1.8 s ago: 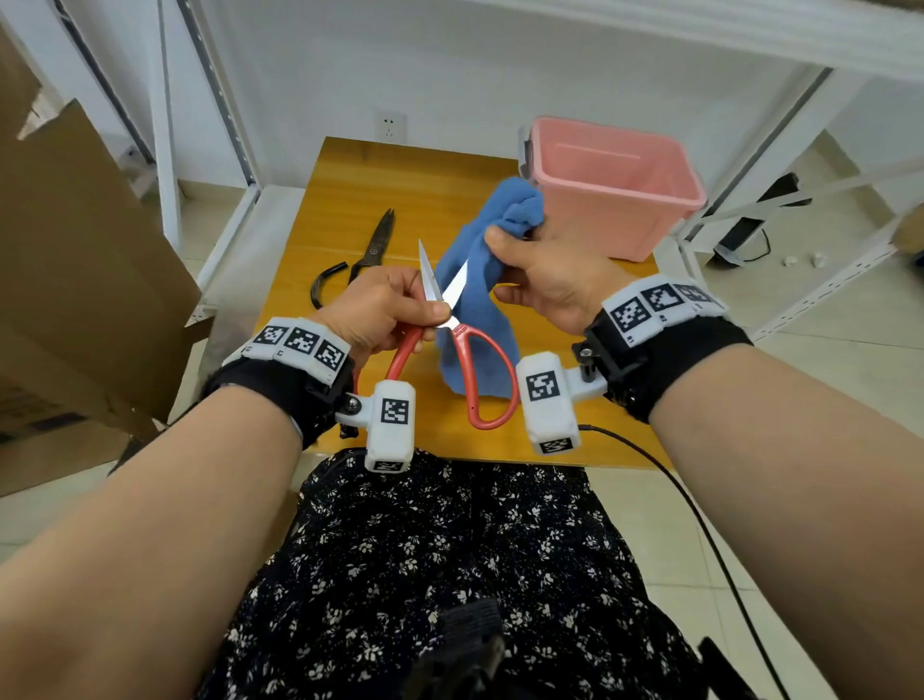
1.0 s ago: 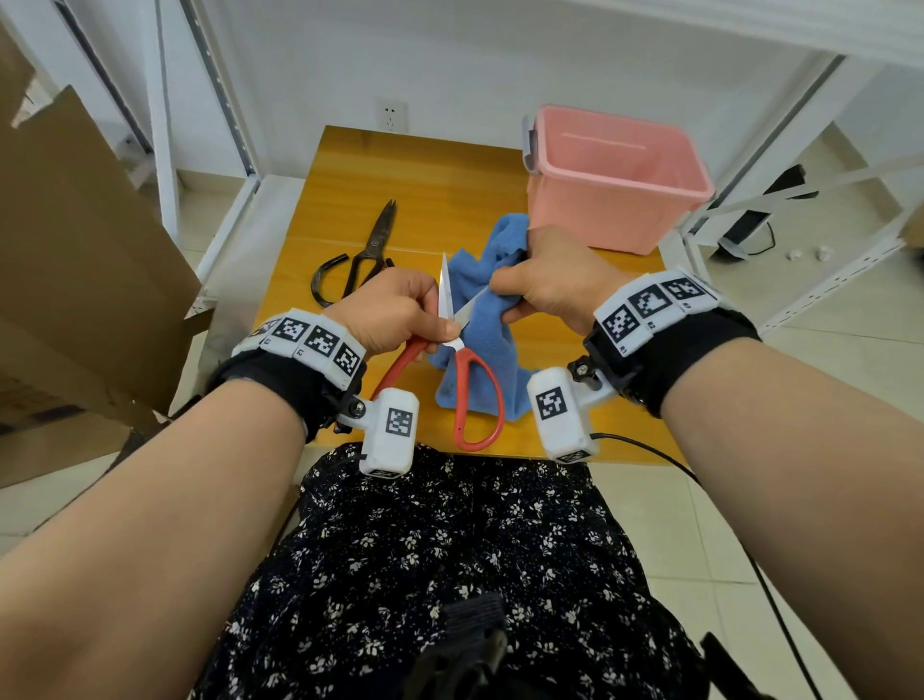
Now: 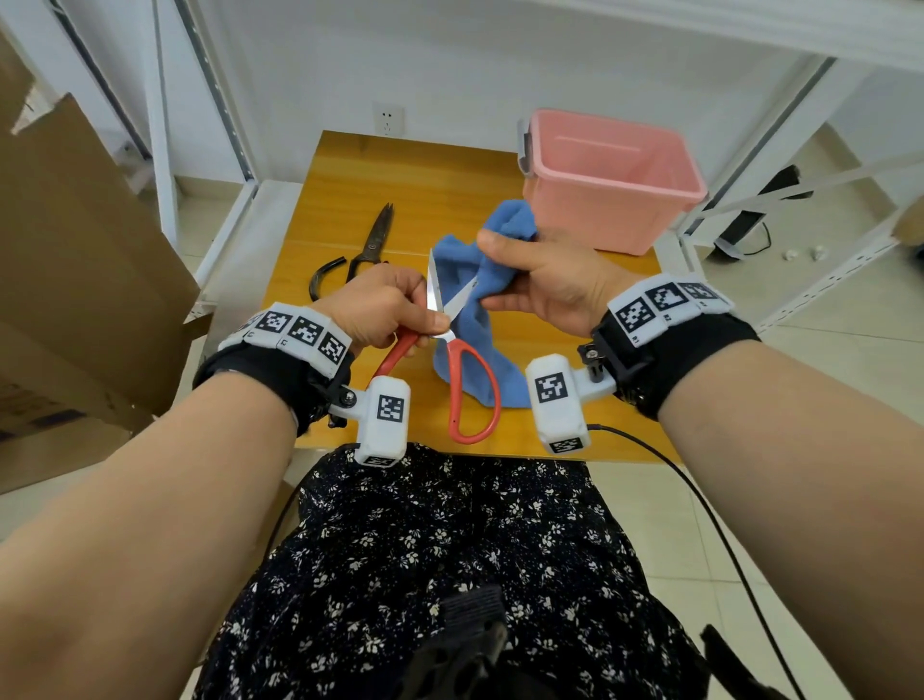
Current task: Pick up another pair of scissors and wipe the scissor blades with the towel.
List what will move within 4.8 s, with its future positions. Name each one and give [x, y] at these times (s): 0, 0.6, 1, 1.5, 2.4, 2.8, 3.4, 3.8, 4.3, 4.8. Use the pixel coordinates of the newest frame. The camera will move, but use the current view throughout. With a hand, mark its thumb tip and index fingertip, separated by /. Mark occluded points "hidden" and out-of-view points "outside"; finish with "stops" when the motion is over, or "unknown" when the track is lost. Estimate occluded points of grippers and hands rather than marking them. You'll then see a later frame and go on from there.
red-handled scissors: [445, 332] [455, 331] [458, 327] [464, 322] [447, 329] [446, 322] [440, 330] [439, 327] [440, 333] [470, 276]
blue towel: [479, 296] [468, 303] [473, 300] [471, 290] [509, 292] [482, 294] [508, 289] [481, 296] [483, 321] [501, 313]
left hand: [445, 326]/[422, 321] [453, 323]/[442, 322] [455, 318]/[436, 312] [458, 313]/[440, 306] [447, 320]/[428, 317] [443, 314]/[424, 311] [438, 324]/[420, 318] [448, 323]/[427, 314] [443, 323]/[421, 314] [430, 245]/[410, 269]
right hand: [478, 233]/[475, 246] [480, 281]/[479, 265] [465, 272]/[478, 245] [469, 264]/[480, 229] [536, 215]/[530, 222] [469, 256]/[474, 248] [522, 238]/[525, 227] [491, 265]/[478, 258] [484, 280]/[484, 271] [526, 276]/[527, 261]

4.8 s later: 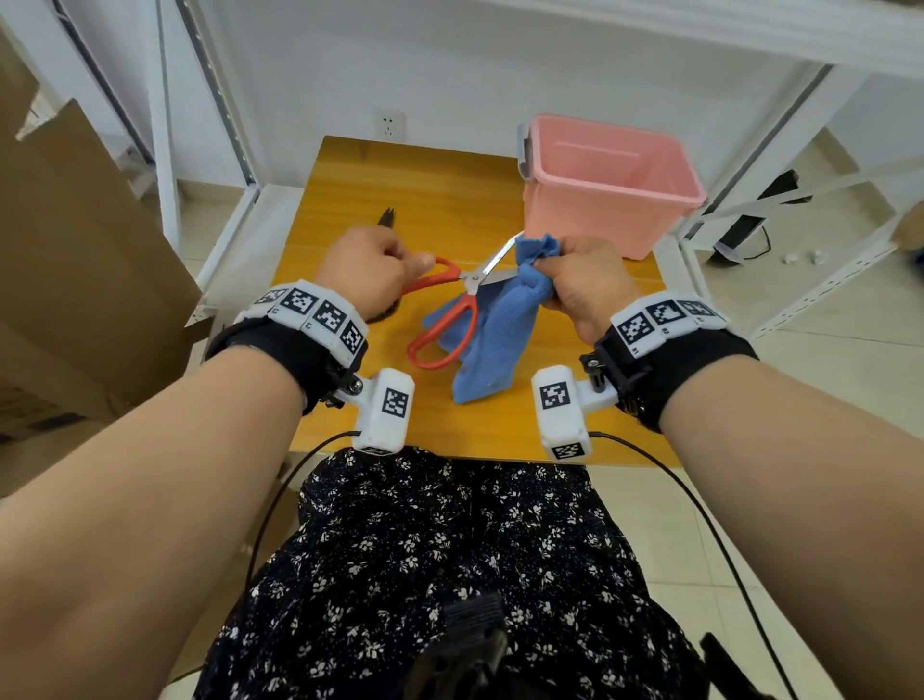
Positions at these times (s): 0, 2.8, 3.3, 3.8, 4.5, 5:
blue towel: [501, 318] [481, 287] [479, 286] [470, 288] [475, 271] [460, 295]
right hand: [526, 281]/[527, 266] [483, 241]/[482, 276] [490, 246]/[483, 277] [481, 254]/[484, 270] [497, 240]/[490, 273] [465, 261]/[469, 270]

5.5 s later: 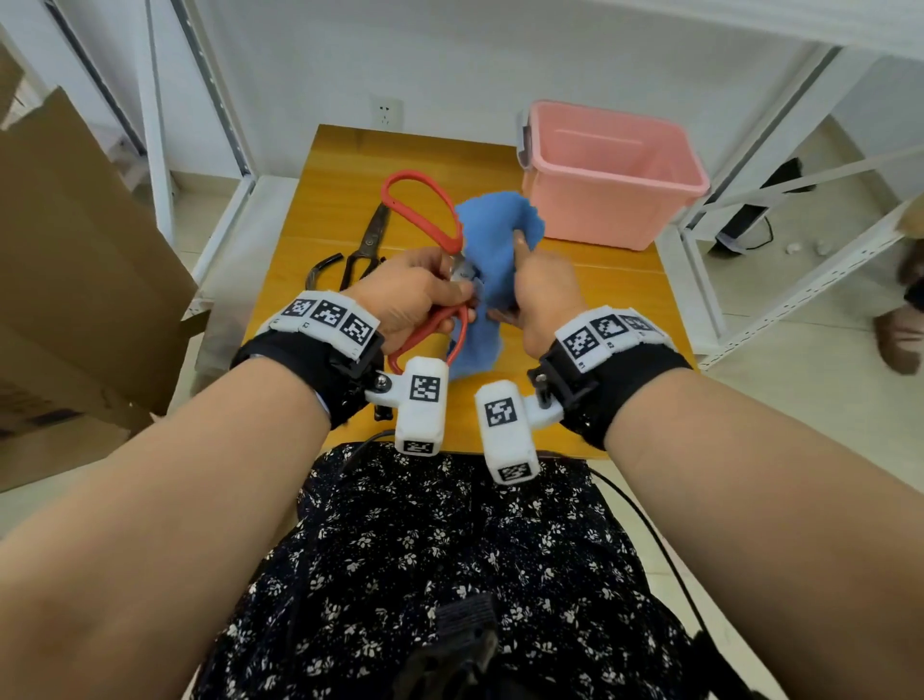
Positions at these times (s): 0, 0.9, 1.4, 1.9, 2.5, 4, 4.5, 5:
red-handled scissors: [461, 270] [445, 264] [457, 266] [454, 266] [456, 270] [460, 291] [445, 281] [461, 274]
blue towel: [492, 267] [493, 247] [472, 269] [463, 271] [465, 271] [539, 254] [514, 271] [492, 284]
left hand: [467, 294]/[470, 284] [449, 283]/[453, 287] [472, 308]/[483, 299] [452, 302]/[465, 285] [464, 314]/[476, 302] [464, 314]/[463, 308] [452, 300]/[454, 298] [465, 294]/[457, 287]
right hand: [504, 233]/[489, 263] [489, 240]/[466, 252] [494, 236]/[484, 266] [475, 236]/[472, 259] [481, 235]/[482, 261] [555, 242]/[533, 245] [512, 260]/[489, 266] [483, 268]/[470, 261]

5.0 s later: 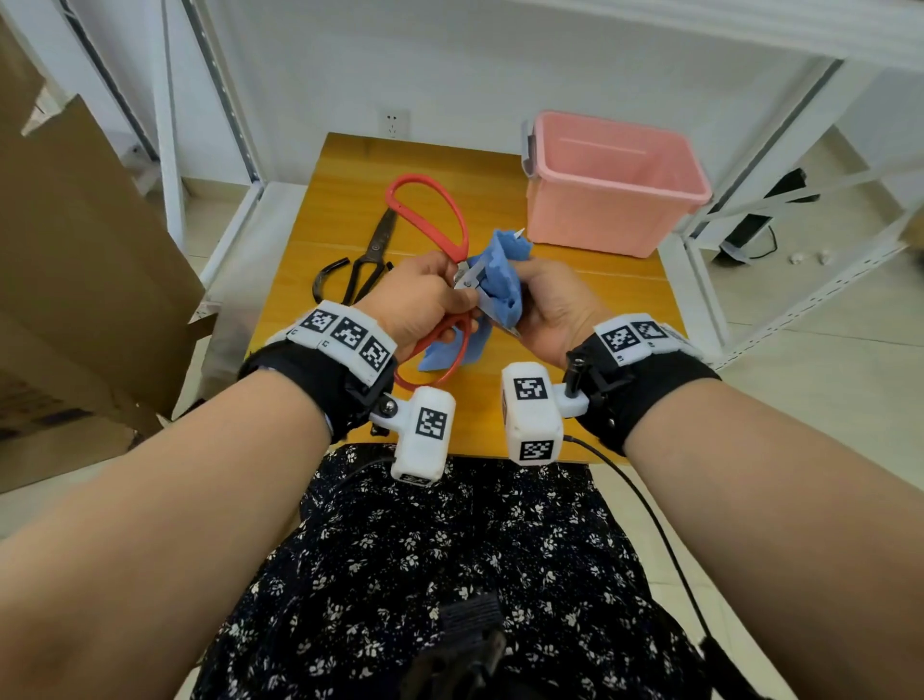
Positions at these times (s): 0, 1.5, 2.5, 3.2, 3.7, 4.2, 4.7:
red-handled scissors: [465, 279] [462, 286] [454, 281] [474, 306] [472, 306] [472, 311] [446, 300]
blue towel: [495, 289] [490, 302] [502, 297] [508, 339] [506, 343] [504, 349] [511, 341]
left hand: [469, 298]/[461, 291] [453, 299]/[473, 294] [453, 301]/[447, 296] [465, 323]/[458, 318] [459, 326]/[455, 319] [462, 331]/[457, 325] [442, 321]/[441, 326]
right hand: [487, 272]/[474, 265] [498, 268]/[492, 277] [510, 261]/[507, 249] [512, 309]/[518, 318] [511, 315]/[514, 318] [512, 319]/[515, 325] [534, 319]/[520, 300]

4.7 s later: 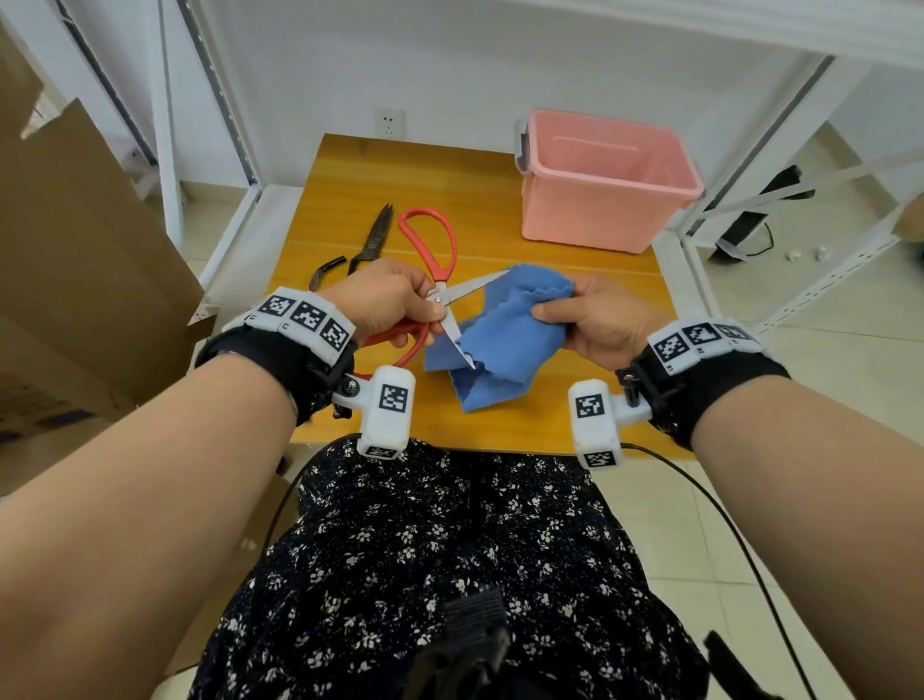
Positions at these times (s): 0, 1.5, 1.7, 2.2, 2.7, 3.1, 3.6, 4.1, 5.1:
red-handled scissors: [440, 294] [474, 308] [474, 309] [461, 314] [441, 299] [437, 303] [447, 318] [461, 312] [455, 316]
blue towel: [505, 335] [491, 351] [492, 352] [497, 353] [500, 323] [504, 303] [497, 320] [504, 374] [505, 393]
left hand: [437, 316]/[436, 320] [459, 335]/[465, 336] [455, 339]/[465, 339] [453, 336]/[455, 325] [438, 324]/[435, 322] [436, 322]/[432, 322] [438, 337]/[434, 331] [446, 338]/[449, 332] [449, 339]/[445, 333]
right hand: [528, 313]/[514, 294] [476, 296]/[512, 320] [472, 304]/[507, 320] [480, 332]/[488, 320] [497, 303]/[491, 282] [496, 265]/[493, 247] [471, 287]/[473, 283] [450, 315]/[490, 333] [455, 301]/[486, 335]

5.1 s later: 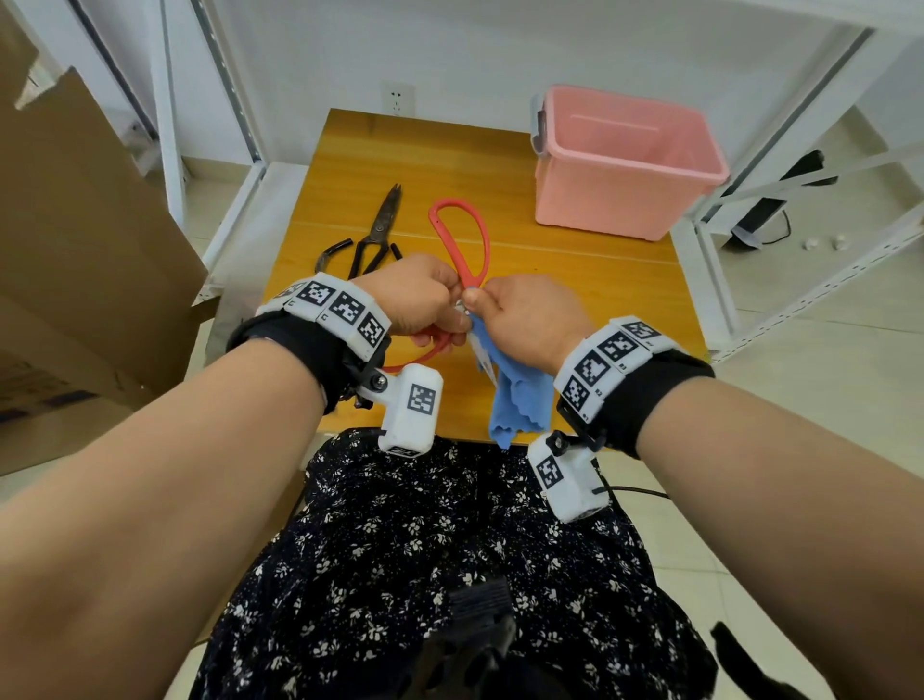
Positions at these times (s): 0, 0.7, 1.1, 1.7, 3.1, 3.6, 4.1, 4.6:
red-handled scissors: [466, 305] [468, 309] [474, 314] [452, 310] [421, 290] [442, 286] [464, 301] [491, 314]
blue towel: [517, 385] [518, 380] [522, 391] [525, 379] [509, 357] [473, 366] [490, 375] [506, 374]
left hand: [460, 328]/[456, 322] [459, 334]/[458, 327] [467, 341]/[467, 335] [443, 331]/[440, 326] [422, 309]/[418, 312] [448, 299]/[453, 308] [476, 319]/[477, 334] [480, 321]/[455, 294]
right hand: [467, 289]/[499, 325] [469, 309]/[490, 328] [463, 298]/[517, 335] [475, 295]/[507, 326] [500, 269]/[498, 303] [466, 272]/[461, 278] [482, 277]/[493, 304] [510, 288]/[528, 302]

